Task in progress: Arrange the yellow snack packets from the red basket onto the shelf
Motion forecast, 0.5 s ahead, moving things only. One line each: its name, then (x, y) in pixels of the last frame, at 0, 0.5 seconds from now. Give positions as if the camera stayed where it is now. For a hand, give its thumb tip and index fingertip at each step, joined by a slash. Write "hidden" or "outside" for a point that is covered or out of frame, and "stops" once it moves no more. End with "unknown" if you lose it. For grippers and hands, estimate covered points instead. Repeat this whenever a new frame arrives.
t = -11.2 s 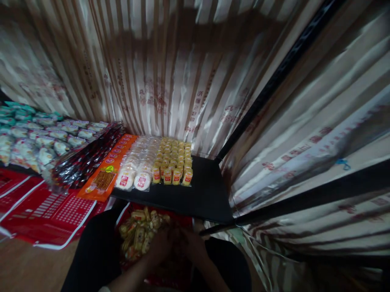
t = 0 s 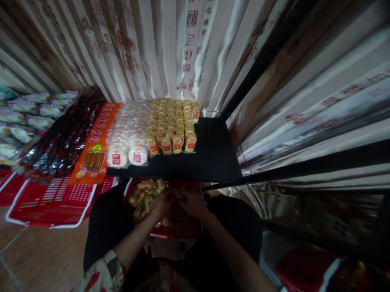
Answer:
right hand: (179, 199)/(176, 193) (189, 197)/(188, 188)

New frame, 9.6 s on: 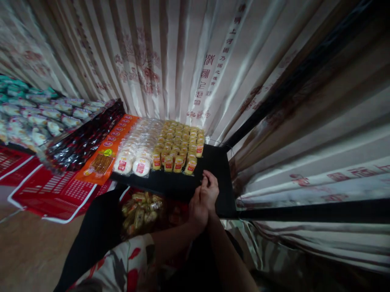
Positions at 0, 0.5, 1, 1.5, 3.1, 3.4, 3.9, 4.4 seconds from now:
yellow snack packet: hidden hidden hidden (159, 214) (202, 156) stops
left hand: (203, 189)/(206, 185) (159, 224)/(162, 222) (144, 229)/(149, 219) (155, 222)/(159, 212) (209, 170)/(205, 163) (208, 168)/(202, 161) unknown
right hand: (207, 177)/(204, 172) (165, 220)/(161, 212) unknown

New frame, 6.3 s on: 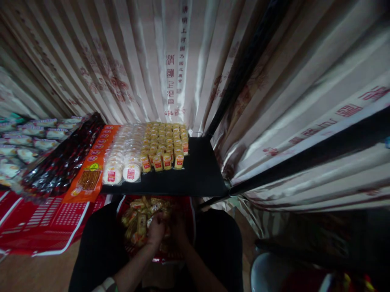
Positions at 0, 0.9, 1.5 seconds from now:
yellow snack packet: hidden (198, 189) (197, 163)
left hand: (162, 220)/(163, 214) (196, 198)/(195, 191) (197, 170)/(198, 164)
right hand: (168, 218)/(167, 211) (201, 196)/(199, 186) (198, 167)/(198, 161)

